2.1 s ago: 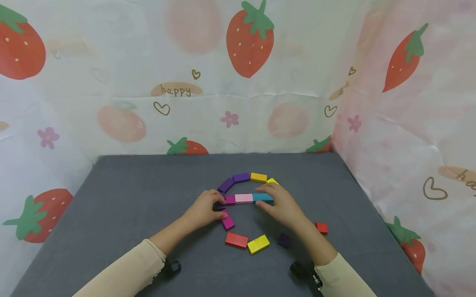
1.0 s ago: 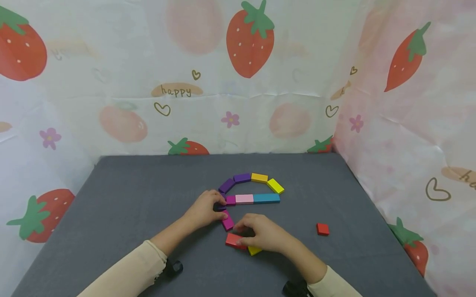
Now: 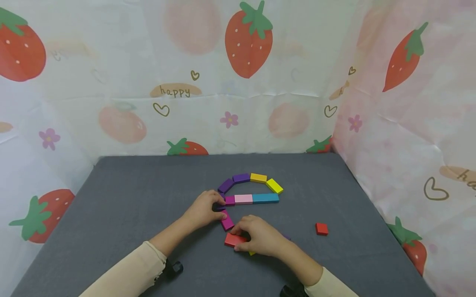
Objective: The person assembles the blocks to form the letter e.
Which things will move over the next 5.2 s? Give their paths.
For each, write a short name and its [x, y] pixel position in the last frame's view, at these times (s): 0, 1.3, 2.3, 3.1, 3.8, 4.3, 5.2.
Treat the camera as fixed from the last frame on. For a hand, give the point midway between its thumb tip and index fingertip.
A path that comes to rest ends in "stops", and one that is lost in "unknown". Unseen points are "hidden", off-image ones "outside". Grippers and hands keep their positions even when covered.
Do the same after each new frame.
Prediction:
left hand: [225, 206] [224, 206] [224, 206] [225, 205] [228, 212] [231, 220] [236, 226]
right hand: [230, 236] [236, 229] [236, 228] [236, 228] [235, 229] [236, 227] [251, 233]

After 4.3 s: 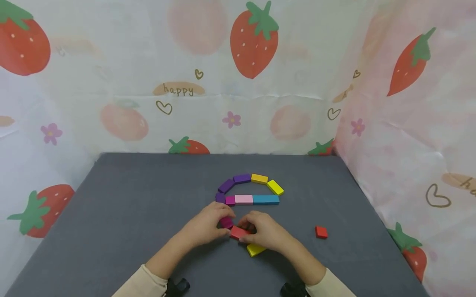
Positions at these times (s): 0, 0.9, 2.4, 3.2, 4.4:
long red block: [239, 233] [249, 237] stops
long yellow block: [256, 249] [256, 249] [258, 247] [264, 240] hidden
left hand: [231, 220] [236, 226] stops
right hand: [236, 227] [251, 234] [253, 242] [258, 235] unknown

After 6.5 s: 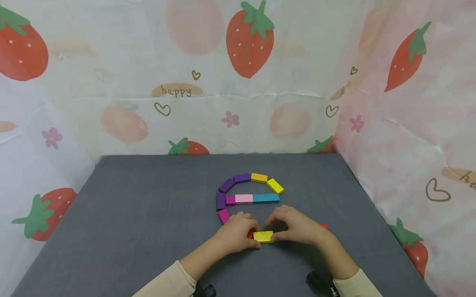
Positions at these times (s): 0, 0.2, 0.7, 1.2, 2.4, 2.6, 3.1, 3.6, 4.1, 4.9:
right hand: [263, 227] [270, 222] [283, 221] [276, 233] [272, 231] [271, 231] [271, 231] [272, 228] [288, 217] [308, 218]

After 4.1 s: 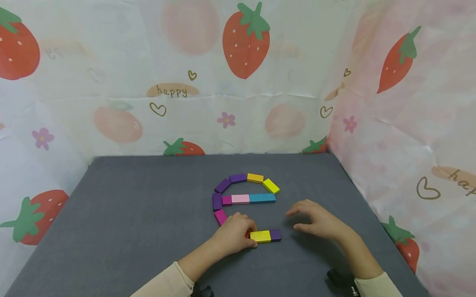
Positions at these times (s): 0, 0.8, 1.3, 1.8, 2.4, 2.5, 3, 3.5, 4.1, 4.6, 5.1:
small red square block: [318, 226] [318, 226] [317, 227] [318, 227] [303, 226] [299, 227] [288, 231] [285, 232] stops
right hand: [284, 216] [304, 217] [308, 222] [308, 223] [294, 222] [291, 222] [280, 226] [277, 227] stops

